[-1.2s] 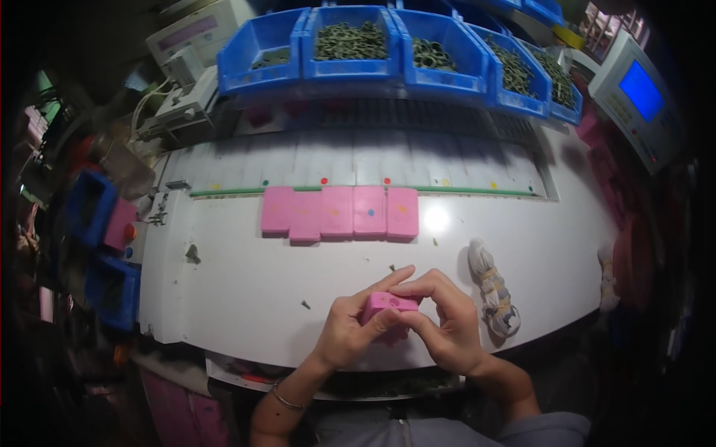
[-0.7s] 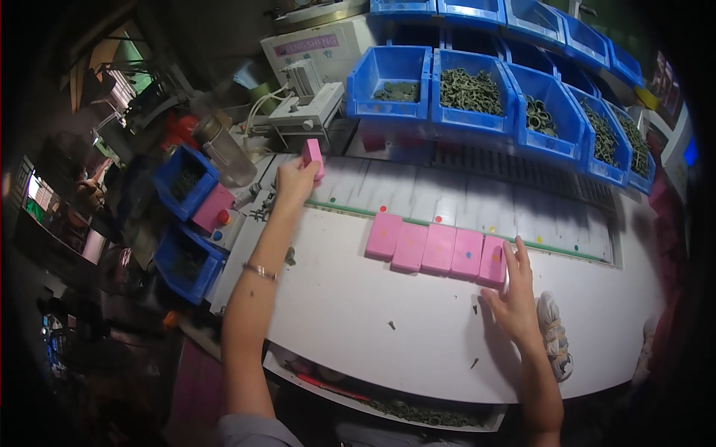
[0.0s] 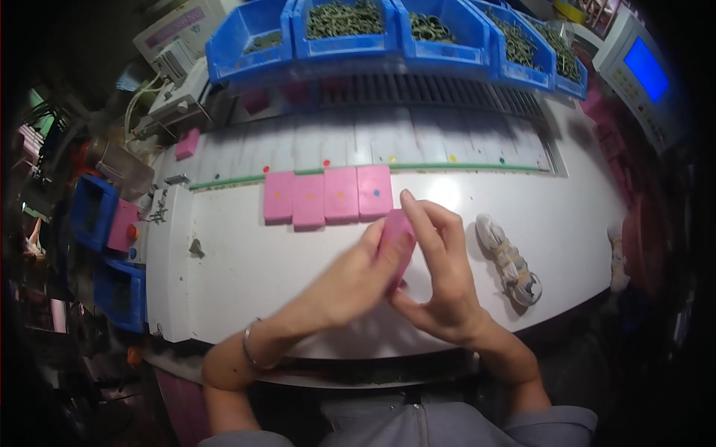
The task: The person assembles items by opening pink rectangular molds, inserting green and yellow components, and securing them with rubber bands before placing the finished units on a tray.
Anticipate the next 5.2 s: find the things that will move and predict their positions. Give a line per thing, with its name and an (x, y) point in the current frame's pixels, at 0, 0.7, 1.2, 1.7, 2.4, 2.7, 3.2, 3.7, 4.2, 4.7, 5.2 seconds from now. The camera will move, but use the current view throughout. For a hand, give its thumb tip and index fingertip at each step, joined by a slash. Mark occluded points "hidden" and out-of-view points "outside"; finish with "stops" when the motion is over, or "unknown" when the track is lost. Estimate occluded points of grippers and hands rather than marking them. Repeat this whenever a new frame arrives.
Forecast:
pink rectangular mold: (395, 246) (403, 317) (403, 321) (396, 324) (401, 363) (410, 361) (408, 362) (384, 336) (364, 319) (414, 318) (408, 305)
green molded piece: hidden (407, 293) (409, 301) (408, 306) (454, 312) (436, 328) (422, 329) (388, 302) hidden hidden hidden
white cloth bundle with rubber bands: (509, 261) (509, 261) (509, 261) (509, 261) (509, 261) (509, 261) (509, 261) (509, 261) (509, 261) (509, 261) (457, 300)
left hand: (411, 234)/(408, 230) (385, 263)/(431, 290) (386, 264)/(427, 299) (383, 262)/(421, 294) (420, 318)/(431, 296) (426, 337)/(426, 320) (422, 337)/(422, 323) (392, 306)/(387, 286) (295, 249)/(364, 235) (387, 275)/(426, 257) (382, 257)/(405, 240)
right hand: (399, 280)/(404, 196) (434, 274)/(424, 261) (426, 283)/(424, 277) (419, 308)/(421, 297) (463, 314)/(460, 304) (449, 331)/(447, 315) (442, 332)/(448, 324) (408, 308)/(407, 308) (366, 325)/(361, 311) (469, 248)/(474, 217) (443, 315)/(427, 286)

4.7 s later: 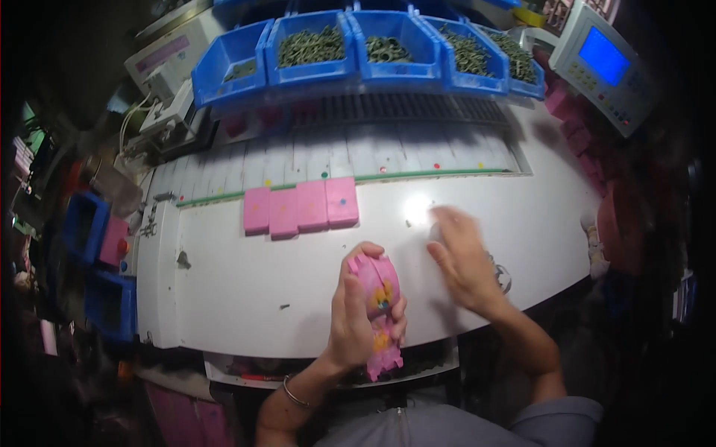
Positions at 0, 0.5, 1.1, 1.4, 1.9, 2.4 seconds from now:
pink rectangular mold: (379, 313) (375, 305) (378, 306) (379, 306) (382, 280) (378, 286)
white cloth bundle with rubber bands: (474, 257) (417, 292) (418, 293) (423, 294) (423, 314) (446, 289)
left hand: (344, 269)/(383, 255) (344, 259)/(366, 244) (348, 255)/(375, 246) (352, 259)/(382, 251) (370, 261)/(375, 242) (348, 268)/(377, 258)
right hand: (427, 247)/(430, 218) (408, 310)/(386, 281) (408, 312)/(387, 284) (410, 310)/(395, 280) (417, 333)/(385, 304) (425, 317)/(414, 270)

